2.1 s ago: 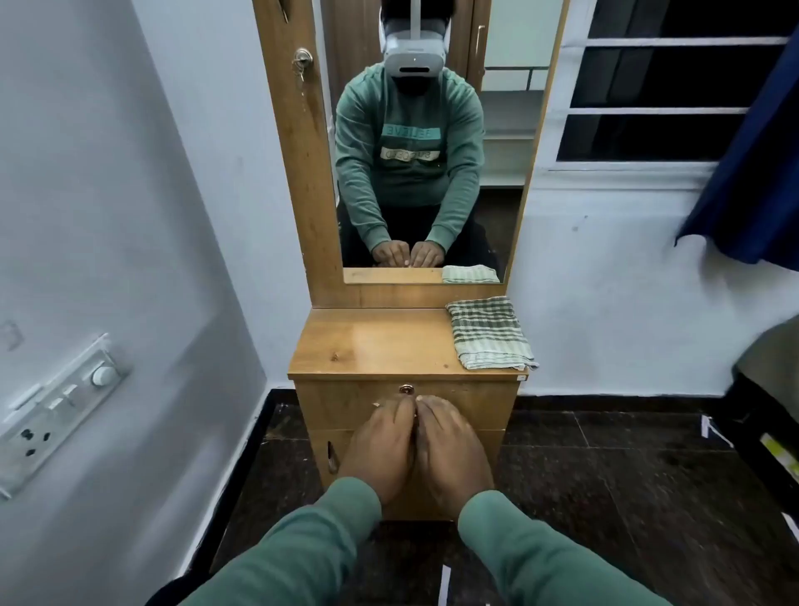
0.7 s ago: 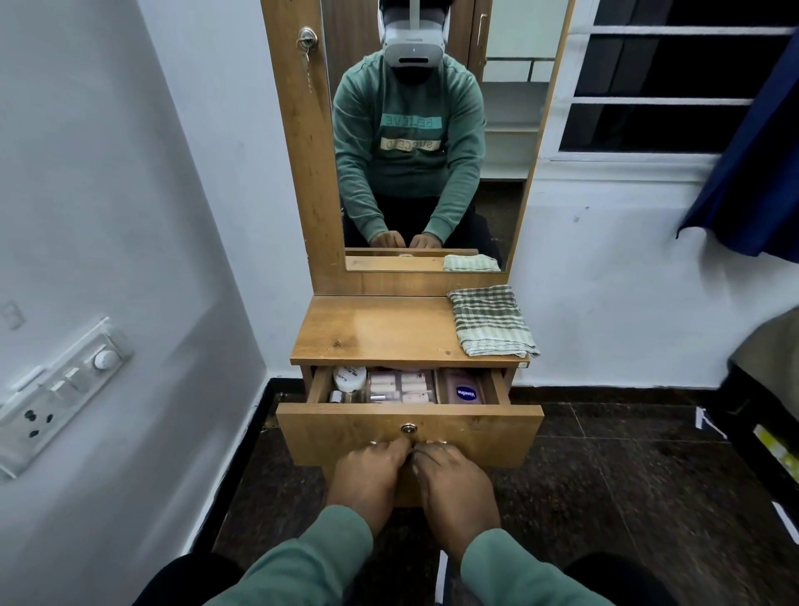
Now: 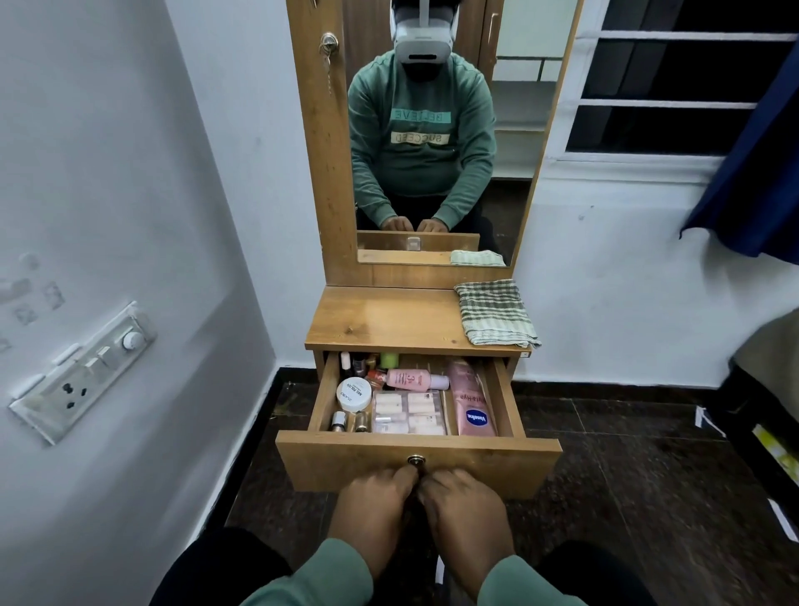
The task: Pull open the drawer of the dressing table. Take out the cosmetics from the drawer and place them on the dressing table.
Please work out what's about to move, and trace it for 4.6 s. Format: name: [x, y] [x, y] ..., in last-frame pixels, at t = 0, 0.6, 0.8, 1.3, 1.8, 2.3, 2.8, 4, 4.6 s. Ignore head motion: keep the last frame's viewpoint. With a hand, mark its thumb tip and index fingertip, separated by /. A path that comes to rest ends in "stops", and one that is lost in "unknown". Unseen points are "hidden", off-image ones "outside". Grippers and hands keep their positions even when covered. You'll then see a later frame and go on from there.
wooden drawer: [416, 427] [419, 447] [419, 455] [420, 458] [418, 450] stops
green nail polish bottle: hidden hidden [345, 372] [345, 372] [345, 372] hidden hidden [328, 280] [329, 275]
beige nail polish bottle: hidden hidden [366, 371] [366, 371] [366, 371] hidden hidden [359, 284] [351, 280]
left hand: [411, 492]/[419, 470] [418, 560]/[412, 533] [415, 567]/[408, 542] [411, 582]/[406, 563] [406, 522]/[411, 512] [339, 368]/[345, 361] [346, 379]/[353, 366] [327, 265]/[330, 260] [332, 260]/[335, 256]
right hand: [425, 511]/[423, 509] [423, 546]/[429, 546] [419, 556]/[429, 559] [419, 569]/[428, 572] [417, 541]/[415, 540] [374, 374]/[364, 365] [375, 399]/[367, 388] [366, 267]/[353, 261] [358, 262]/[343, 258]

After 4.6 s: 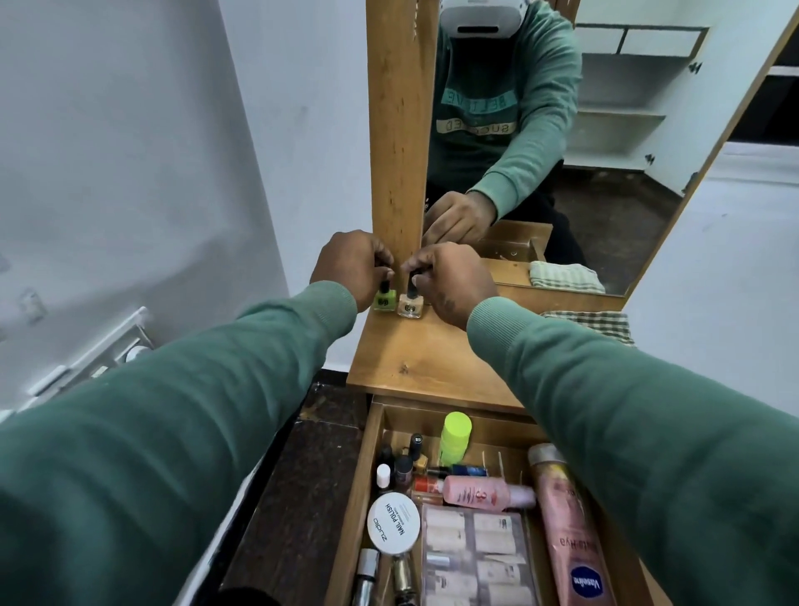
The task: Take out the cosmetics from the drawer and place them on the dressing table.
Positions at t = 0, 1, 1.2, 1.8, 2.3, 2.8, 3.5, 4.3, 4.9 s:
small grey nail polish bottle: [386, 455] [386, 455] [386, 444] [388, 408] [389, 373] [384, 318] stops
yellow nail polish bottle: [418, 455] [418, 455] [419, 444] [420, 409] [422, 375] [416, 320] stops
dark nail polish with white cap: [382, 481] [382, 481] [382, 481] [382, 481] [382, 481] [382, 481] [382, 481] [382, 481] [384, 408]
mauve nail polish with dark cap: [403, 472] [403, 472] [403, 472] [403, 472] [403, 472] [403, 472] [403, 472] [403, 472] [407, 409]
left hand: [388, 273]/[392, 268] [398, 318]/[401, 307] [398, 416]/[399, 411] [372, 457]/[380, 456] [380, 346]/[393, 338] [375, 301]/[392, 297] [374, 296]/[388, 291] [383, 301]/[384, 299] [381, 480]/[387, 479]
right hand: [423, 278]/[403, 272] [421, 318]/[416, 318] [420, 417]/[412, 414] [430, 456]/[414, 449] [430, 336]/[427, 344] [423, 293]/[422, 295] [412, 292]/[411, 295] [410, 308]/[409, 309] [414, 488]/[404, 473]

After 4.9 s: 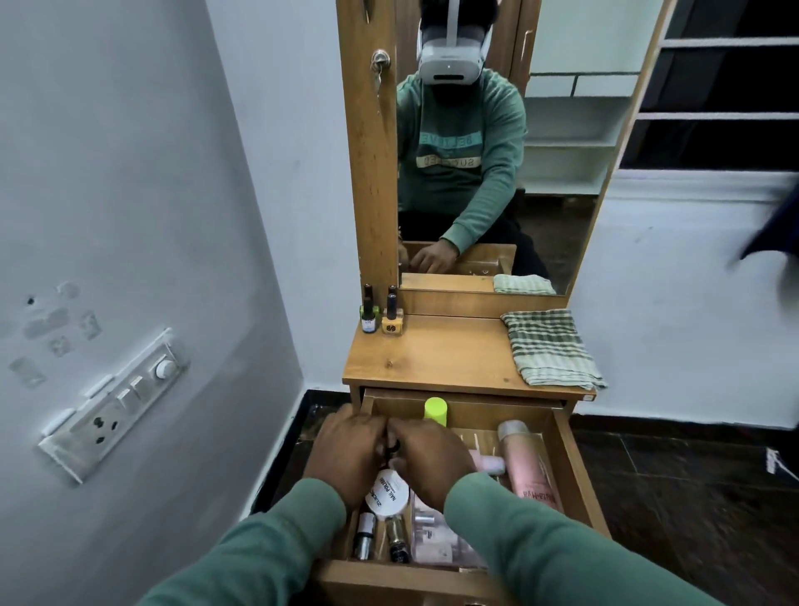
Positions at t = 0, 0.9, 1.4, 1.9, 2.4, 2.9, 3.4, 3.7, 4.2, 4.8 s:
dark nail polish with white cap: [374, 400] [371, 324] stops
mauve nail polish with dark cap: [393, 397] [393, 328] stops
silver nail polish bottle: [365, 536] [365, 536] [365, 536] [365, 536] [365, 536] hidden hidden hidden [352, 346] [363, 334]
dark nail polish with gold cap: [397, 540] [397, 540] [397, 540] [397, 540] [397, 540] hidden hidden hidden [392, 348] [385, 337]
left hand: [374, 453]/[378, 449] [371, 319]/[369, 298] [365, 312]/[367, 295] [368, 320]/[361, 300] [381, 499]/[372, 486] [384, 504]/[376, 479] [382, 498]/[372, 471] [385, 510]/[384, 481] [361, 354]/[356, 311] [369, 347]/[358, 307]
right hand: [401, 457]/[392, 445] [391, 322]/[396, 312] [388, 325]/[394, 309] [393, 331]/[401, 316] [398, 503]/[402, 497] [387, 523]/[386, 485] [406, 531]/[411, 527] [401, 531]/[414, 521] [386, 363]/[395, 355] [379, 350]/[390, 343]

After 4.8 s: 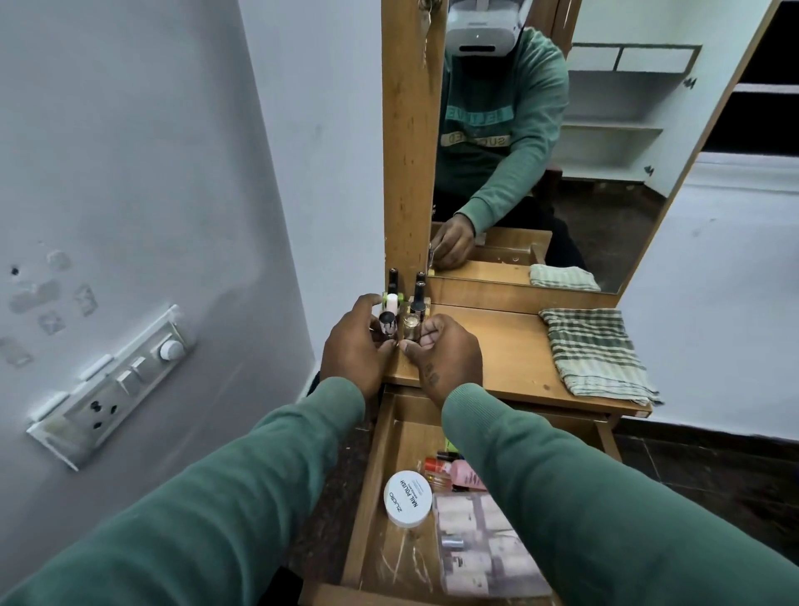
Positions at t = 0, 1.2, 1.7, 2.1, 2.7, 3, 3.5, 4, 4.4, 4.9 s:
small tube with orange cap: [434, 466] [434, 466] hidden hidden hidden hidden hidden [478, 451] [483, 322] [483, 292]
small blue spray bottle: [465, 457] [465, 457] [465, 457] [465, 457] [465, 458] [468, 459] [470, 462] [490, 434] [495, 312] [478, 303]
left hand: [393, 341]/[383, 295] [393, 353]/[377, 309] [445, 449]/[441, 441] [449, 474]/[448, 449] [443, 470]/[455, 444] [442, 468]/[451, 452] [438, 464]/[447, 454] [460, 440]/[465, 430] [477, 319]/[479, 305] [465, 286]/[474, 280]
right hand: [404, 345]/[416, 338] [414, 365]/[432, 346] [475, 445]/[460, 448] [501, 451]/[475, 448] [487, 464]/[481, 454] [492, 464]/[482, 448] [501, 462]/[484, 452] [511, 455]/[489, 428] [493, 337]/[501, 317] [479, 321]/[480, 310]

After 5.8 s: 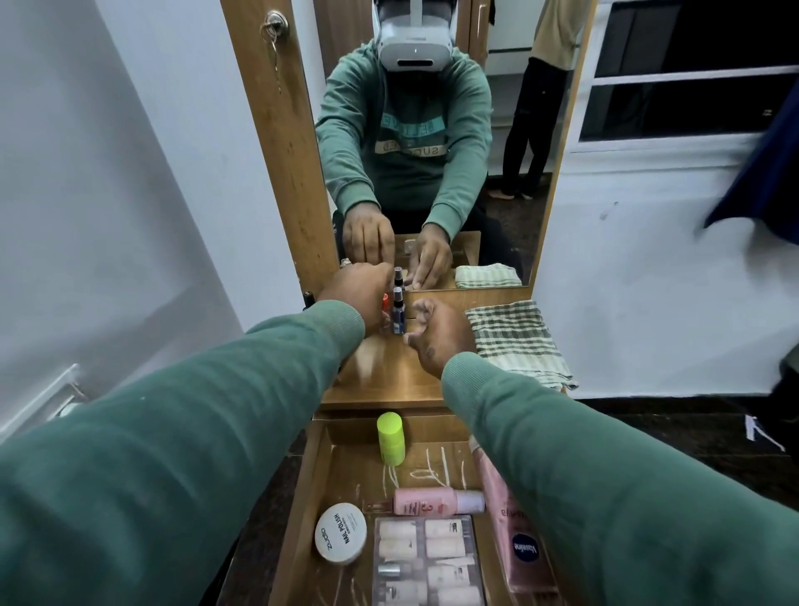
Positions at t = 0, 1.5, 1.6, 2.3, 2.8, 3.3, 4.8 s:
small tube with orange cap: [386, 310] [373, 322] [373, 322] [373, 322] [373, 322] hidden hidden
neon green bottle: [391, 439] [391, 439] [392, 433] [393, 427] [374, 320] stops
small peach bottle with black cap: [381, 506] hidden hidden hidden [434, 358] [405, 327] [398, 328]
left hand: [377, 311]/[387, 282] [372, 432]/[366, 419] [388, 428]/[368, 420] [403, 414]/[373, 410] [394, 307]/[367, 299] [391, 307]/[369, 300] [392, 492]/[412, 486]
right hand: [400, 340]/[410, 310] [375, 491]/[381, 488] [373, 496]/[379, 493] [366, 510]/[344, 499] [416, 370]/[431, 347] [405, 336]/[421, 304] [422, 489]/[423, 488]

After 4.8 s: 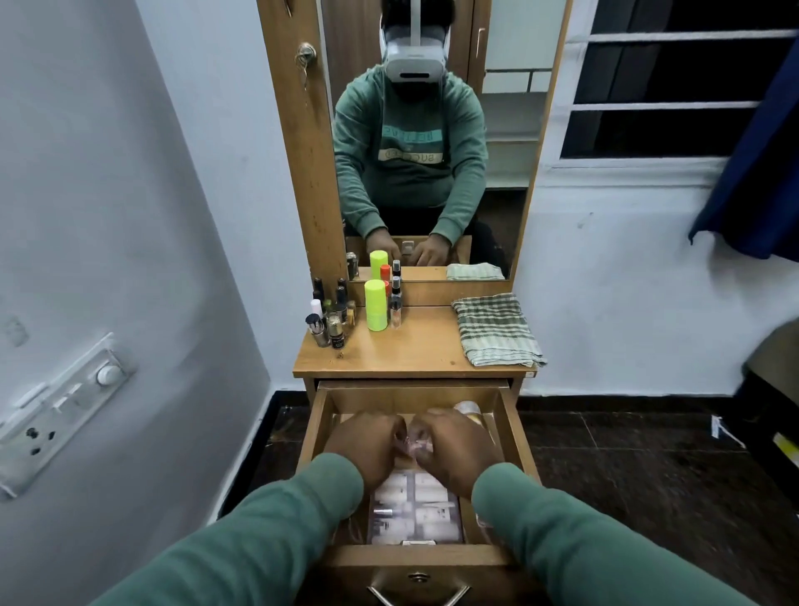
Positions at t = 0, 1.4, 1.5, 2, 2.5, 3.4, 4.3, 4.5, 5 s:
clear plastic compartment box: [416, 509] [416, 509] [416, 509] [416, 509] [416, 509] [403, 507] [439, 371] [447, 334] [437, 324]
left hand: [386, 444]/[403, 441] [372, 372]/[361, 354] [370, 367]/[360, 357] [361, 357]/[355, 352] [367, 430]/[371, 417] [377, 509]/[358, 480] [413, 405]/[413, 363] [441, 380]/[425, 328] [423, 349]/[409, 328]
right hand: [412, 441]/[412, 441] [371, 353]/[375, 339] [372, 350]/[376, 334] [370, 347]/[373, 331] [400, 385]/[401, 390] [436, 500]/[441, 487] [471, 384]/[472, 366] [478, 342]/[475, 329] [469, 318]/[468, 306]

